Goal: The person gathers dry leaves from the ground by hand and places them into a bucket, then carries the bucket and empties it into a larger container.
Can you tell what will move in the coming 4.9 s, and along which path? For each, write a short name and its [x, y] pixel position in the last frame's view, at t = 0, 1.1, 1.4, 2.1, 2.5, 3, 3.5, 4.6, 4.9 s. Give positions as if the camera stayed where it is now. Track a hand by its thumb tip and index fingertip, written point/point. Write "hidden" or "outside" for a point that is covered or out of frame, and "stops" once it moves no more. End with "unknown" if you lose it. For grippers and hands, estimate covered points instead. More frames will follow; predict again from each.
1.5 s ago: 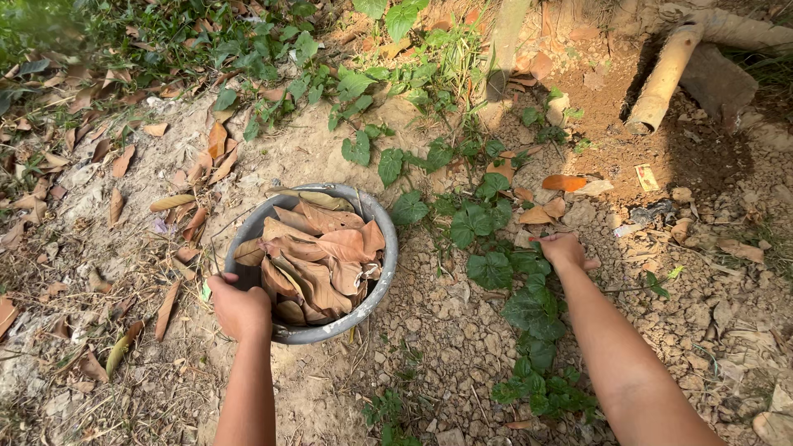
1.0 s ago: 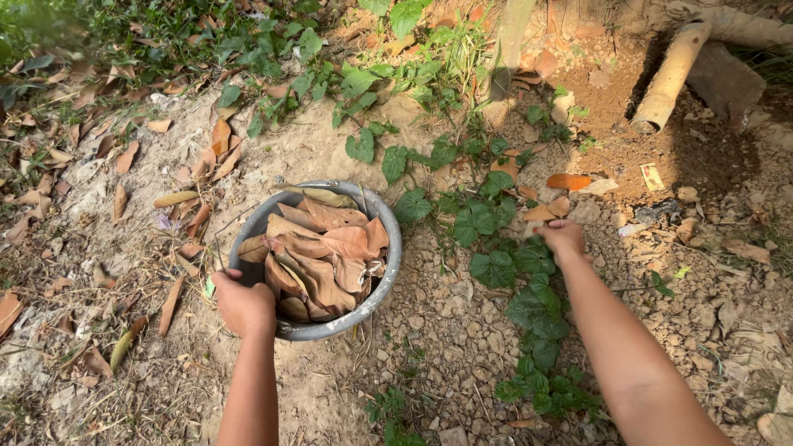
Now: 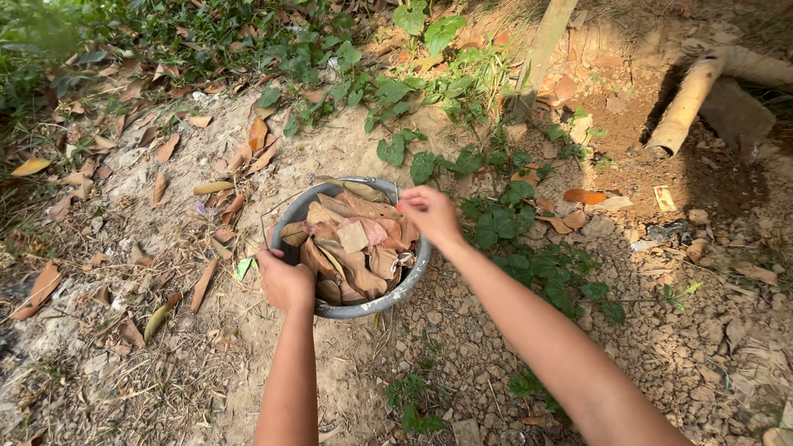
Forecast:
pinkish-brown dry leaf: hidden hidden hidden [530, 192] [363, 225] hidden hidden hidden hidden
broad orange-brown dry leaf: [556, 224] [556, 224] [556, 224] [556, 224] [556, 224] [556, 224] [549, 224] [424, 190] [361, 221]
left hand: [295, 270]/[278, 258] [293, 269]/[277, 258] [294, 268]/[277, 258] [296, 267]/[278, 256] [296, 262]/[280, 252] [282, 247]/[280, 250] [288, 258]/[272, 257] [291, 262]/[281, 253] [287, 267]/[280, 255]
right hand: [398, 208]/[402, 198] [542, 245]/[538, 246] [534, 265]/[536, 258] [541, 205]/[546, 204] [383, 226]/[380, 220] [394, 215]/[394, 211] [557, 243]/[548, 232] [443, 204]/[439, 188] [383, 230]/[376, 214]

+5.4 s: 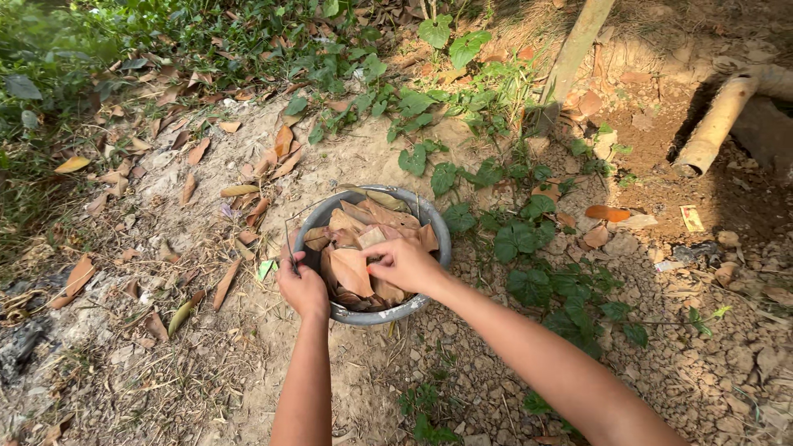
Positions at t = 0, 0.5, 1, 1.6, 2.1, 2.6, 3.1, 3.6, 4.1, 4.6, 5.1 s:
small oval tan leaf: [596, 235] [594, 235] [592, 234] [545, 186] [361, 221] [313, 258] [317, 252] stops
small narrow leaf scrap: hidden hidden hidden hidden hidden hidden hidden hidden [500, 246] [388, 240] hidden
left hand: [301, 266]/[303, 258] [296, 268]/[298, 259] [289, 268]/[292, 259] [295, 264]/[297, 254] [300, 265]/[302, 257] [300, 266]/[303, 259] [292, 264]/[296, 258] [292, 264]/[294, 259] [294, 264]/[297, 258] [301, 268]/[291, 247] [298, 267]/[302, 261]
right hand: [375, 271]/[367, 257] [568, 223]/[565, 215] [600, 266]/[595, 263] [555, 198]/[553, 185] [393, 238]/[380, 221] [400, 216]/[388, 210] [523, 304]/[522, 303] [531, 305]/[534, 309] [507, 245]/[511, 248] [397, 242]/[396, 241] [476, 198]/[472, 195]

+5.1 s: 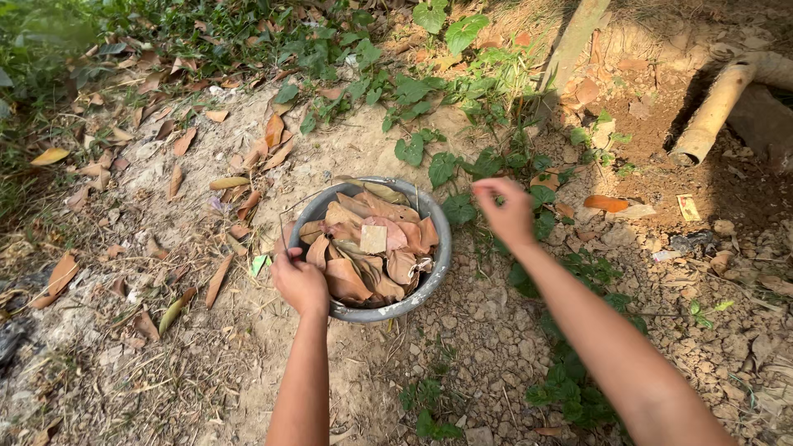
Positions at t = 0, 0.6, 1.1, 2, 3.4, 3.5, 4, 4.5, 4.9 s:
grey plastic bucket: [369, 249] [358, 251] [359, 250] [363, 250] [390, 234] [405, 238] [499, 247] [696, 293] [730, 316]
pale square leaf piece: [373, 238] [360, 241] [361, 241] [365, 240] [393, 222] [411, 225] [510, 236] [710, 284] [748, 310]
broad orange-brown dry leaf: [347, 280] [333, 281] [333, 280] [337, 280] [357, 261] [370, 263] [457, 261] [642, 296] [679, 311]
small dark leaf scrap: hidden hidden [590, 234] [589, 203] hidden hidden hidden hidden hidden
left hand: [295, 262]/[299, 255] [285, 259]/[289, 254] [287, 259]/[290, 253] [290, 259]/[292, 254] [320, 242]/[315, 238] [334, 238]/[329, 234] [427, 224]/[425, 221] [615, 247]/[615, 244] [651, 263]/[655, 259]
right hand: [479, 191]/[475, 188] [577, 252]/[575, 235] [596, 246]/[596, 236] [590, 211]/[594, 194] [602, 262]/[597, 245] [639, 269]/[634, 252] [751, 307]/[743, 296] outside outside

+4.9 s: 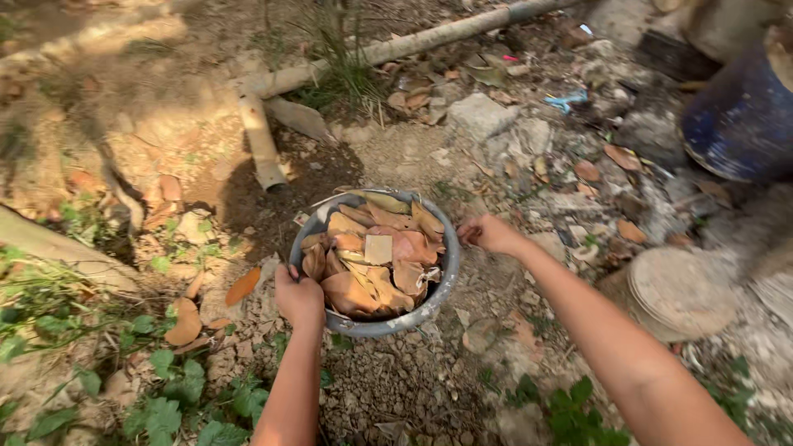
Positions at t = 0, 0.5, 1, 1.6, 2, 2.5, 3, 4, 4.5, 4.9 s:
grey plastic bucket: [374, 263] [370, 289] [370, 299] [376, 285] [372, 281] [372, 271] [373, 273] [381, 285] [390, 280] [396, 276]
pale square leaf piece: [378, 249] [377, 278] [374, 289] [385, 279] [381, 274] [378, 262] [379, 264] hidden hidden hidden
broad orange-brown dry leaf: [348, 292] [339, 314] [336, 324] [350, 309] [343, 300] [338, 290] [337, 291] [347, 304] [358, 297] [362, 294]
pale olive dry leaf: [481, 334] [485, 330] [437, 297] [366, 248] [374, 249] [370, 237] [372, 238] [384, 246] stops
brown dry leaf: [524, 332] [524, 332] [524, 332] [524, 332] [524, 332] [524, 332] [523, 328] [309, 271] hidden hidden
left hand: [300, 279]/[296, 278] [299, 288]/[297, 287] [297, 293]/[299, 294] [315, 285]/[314, 283] [313, 276]/[313, 268] [309, 265]/[307, 255] [310, 266]/[309, 256] [321, 276]/[323, 260] [301, 255]/[302, 249] [251, 276]/[255, 278]
right hand: [473, 239]/[460, 236] [492, 331]/[485, 323] [498, 314]/[499, 304] [377, 250]/[383, 239] [529, 277]/[531, 271] [564, 352]/[560, 338] [555, 342]/[552, 336] [353, 286]/[353, 278] [448, 289]/[454, 288] [455, 273]/[462, 272]

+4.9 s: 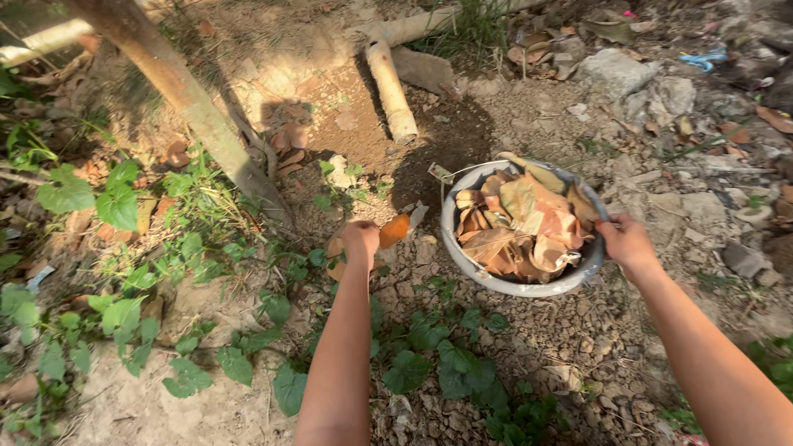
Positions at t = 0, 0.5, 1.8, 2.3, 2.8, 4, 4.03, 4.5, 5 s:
grey plastic bucket: [525, 228] [538, 213] stops
broad orange-brown dry leaf: [487, 247] [498, 225] [497, 232] [497, 229] [498, 229] hidden hidden hidden hidden
pale olive dry leaf: [518, 198] [540, 184] stops
bright orange leaf: [393, 230] [394, 229] [496, 207] [495, 203] [496, 204] [494, 217] [494, 217] [495, 209] [492, 211]
pale veined dry leaf: hidden hidden hidden [336, 268] [349, 254] [520, 241] [520, 241] [519, 234] [514, 234]
rounded tan dry leaf: [336, 260] [336, 260] [336, 260] [336, 260] [336, 260] [336, 260] [336, 260] [335, 247] [457, 158]
left hand: [374, 229]/[376, 230] [398, 259]/[393, 243] [431, 199]/[432, 188] [365, 273]/[361, 268] [368, 257]/[363, 250] [343, 253]/[346, 250] [344, 258]/[346, 253] [349, 281]/[337, 265] [446, 214]/[437, 181]
right hand: [600, 222]/[601, 222] [609, 224]/[609, 229] [602, 219]/[603, 219] [603, 219]/[613, 216] [606, 219]/[614, 216] [609, 226]/[619, 203] stops

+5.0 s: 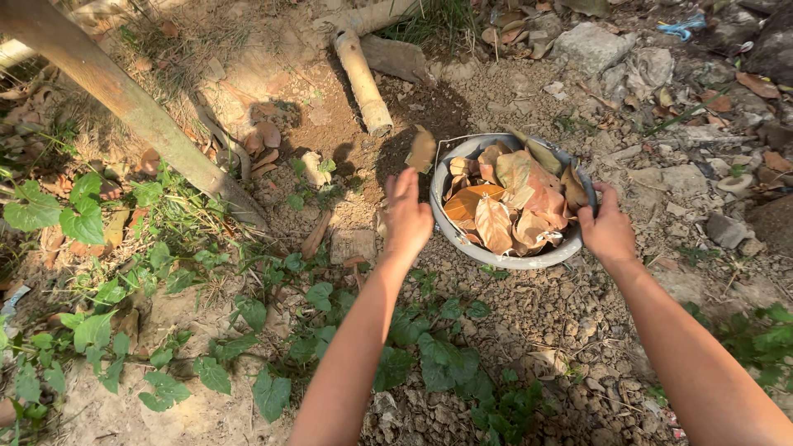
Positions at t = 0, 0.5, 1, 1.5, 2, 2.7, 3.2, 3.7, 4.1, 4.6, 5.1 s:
bright orange leaf: [468, 202] [486, 194] [469, 204] [467, 206] [468, 205] [470, 204] [476, 205] [474, 206] [469, 205] [488, 191] hidden
rounded tan dry leaf: [421, 150] [468, 176] [456, 174] [456, 175] [457, 171] [456, 173] [459, 172] [456, 172] [456, 172] [454, 158] [456, 174]
long narrow brown leaf: [316, 234] [316, 234] [316, 234] [316, 234] [316, 234] [316, 234] [314, 224] [314, 221] [300, 198] [480, 160] [479, 180]
left hand: [420, 208]/[409, 175] [454, 215]/[470, 216] [360, 254]/[360, 251] [360, 245]/[360, 255] [501, 188]/[501, 179] [314, 226]/[313, 221] [322, 259]/[326, 241] [328, 255]/[319, 240] [314, 216]/[310, 212] [467, 177]/[471, 161] [403, 180]/[404, 166]

